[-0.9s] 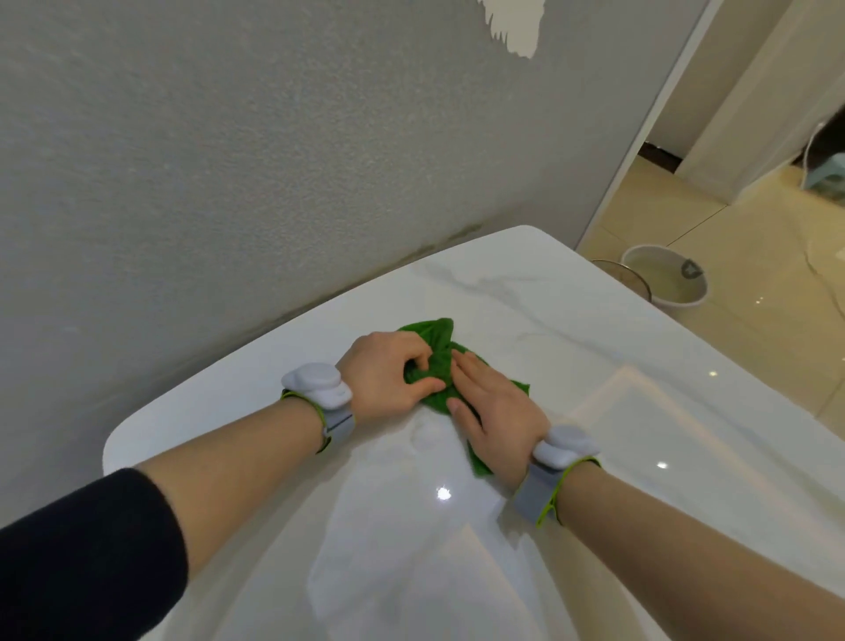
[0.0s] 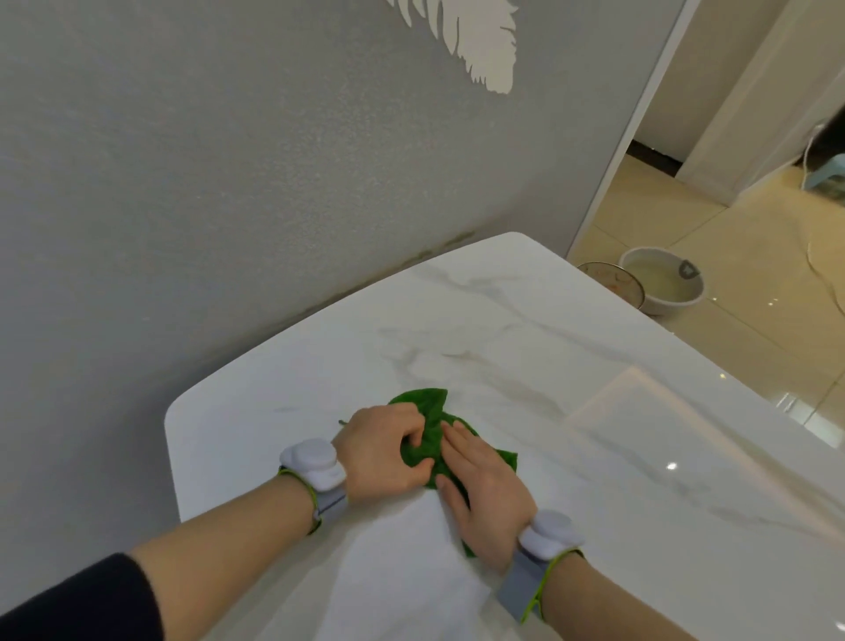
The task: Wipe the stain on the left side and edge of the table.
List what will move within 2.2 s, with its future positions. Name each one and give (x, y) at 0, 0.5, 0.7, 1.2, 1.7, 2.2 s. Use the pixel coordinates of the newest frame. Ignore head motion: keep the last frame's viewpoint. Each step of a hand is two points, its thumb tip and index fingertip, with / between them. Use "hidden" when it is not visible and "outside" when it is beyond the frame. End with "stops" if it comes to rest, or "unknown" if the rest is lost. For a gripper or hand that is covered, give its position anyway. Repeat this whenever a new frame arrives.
green cleaning cloth: (433, 434) (330, 388) (334, 405) (386, 552) outside hidden
left hand: (429, 462)/(406, 449) (336, 406)/(321, 371) (332, 427)/(323, 384) (384, 605)/(379, 519) outside unknown
right hand: (434, 472)/(434, 436) (349, 409)/(345, 371) (351, 424)/(347, 384) (413, 595)/(405, 528) outside unknown

